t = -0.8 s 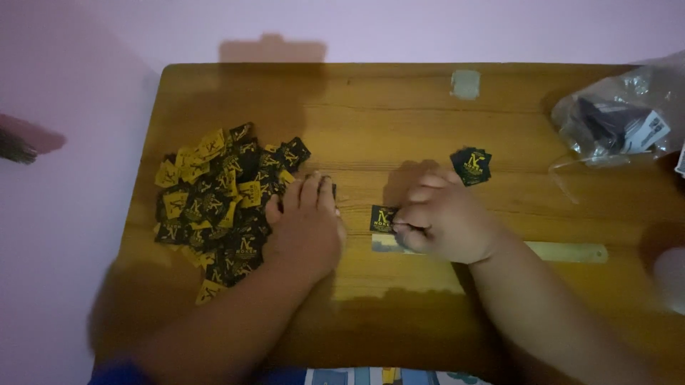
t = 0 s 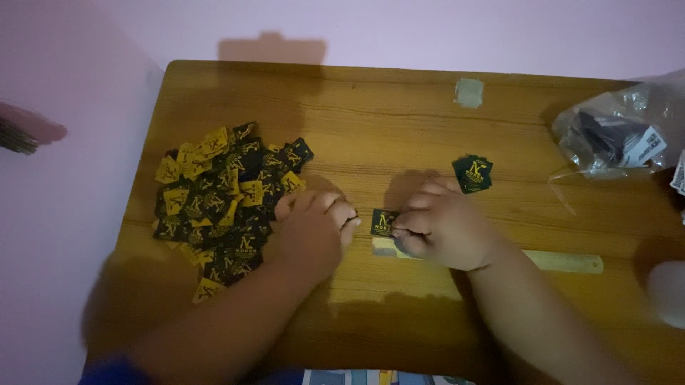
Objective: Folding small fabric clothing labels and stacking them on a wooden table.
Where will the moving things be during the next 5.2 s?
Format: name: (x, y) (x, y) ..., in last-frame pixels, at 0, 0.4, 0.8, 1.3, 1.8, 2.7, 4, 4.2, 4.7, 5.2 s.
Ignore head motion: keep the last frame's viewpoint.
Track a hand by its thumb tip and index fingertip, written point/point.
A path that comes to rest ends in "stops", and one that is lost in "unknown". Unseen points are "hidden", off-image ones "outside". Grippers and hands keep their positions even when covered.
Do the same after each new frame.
black and yellow fabric label: hidden hidden hidden (380, 237) (385, 235) (387, 222) stops
left hand: (355, 223)/(342, 219) (364, 230)/(348, 231) (365, 229)/(363, 226) (371, 241)/(373, 242) (377, 242)/(375, 235) (370, 246)/(372, 246) (369, 250)/(365, 230) (370, 246)/(367, 232) (369, 246)/(368, 225) (372, 247)/(365, 207)
right hand: (394, 232)/(402, 231) (392, 233)/(403, 231) (377, 249)/(382, 234) (376, 245)/(384, 228) (378, 247)/(379, 229) (404, 207)/(402, 203) (398, 217)/(394, 218) (399, 213)/(391, 208) (403, 211)/(393, 207) (411, 213)/(390, 213)

